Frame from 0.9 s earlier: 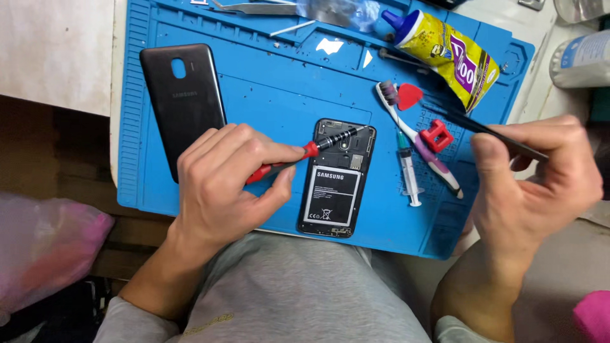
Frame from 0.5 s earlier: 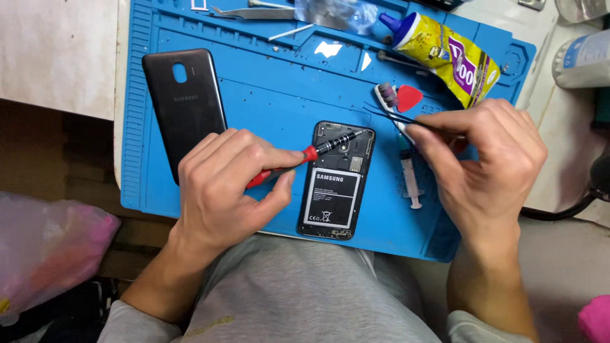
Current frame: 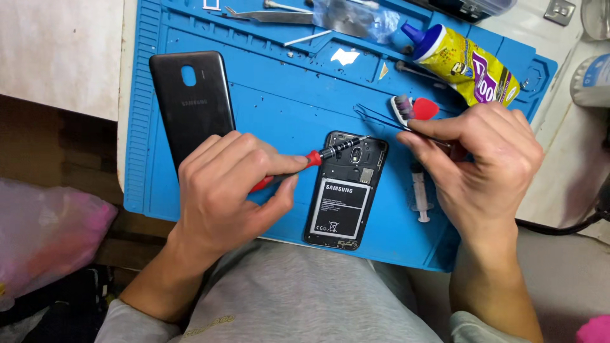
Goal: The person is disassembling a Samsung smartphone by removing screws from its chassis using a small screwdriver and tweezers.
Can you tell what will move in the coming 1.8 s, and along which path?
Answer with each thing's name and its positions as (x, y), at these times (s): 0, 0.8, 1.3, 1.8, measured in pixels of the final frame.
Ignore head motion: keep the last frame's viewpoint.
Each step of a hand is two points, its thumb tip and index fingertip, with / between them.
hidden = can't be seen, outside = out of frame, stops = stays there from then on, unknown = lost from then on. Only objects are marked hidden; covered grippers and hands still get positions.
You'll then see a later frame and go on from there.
red-handled screwdriver: (314, 158) (315, 158) (332, 167) (342, 170)
black tweezers: (411, 131) (411, 131) (444, 176) (483, 192)
left hand: (286, 160)/(298, 164) (288, 161)/(299, 163) (306, 168)/(318, 173) (327, 175)/(327, 175)
right hand: (399, 127)/(418, 126) (397, 126)/(414, 128) (437, 168)/(449, 176) (482, 181)/(491, 199)

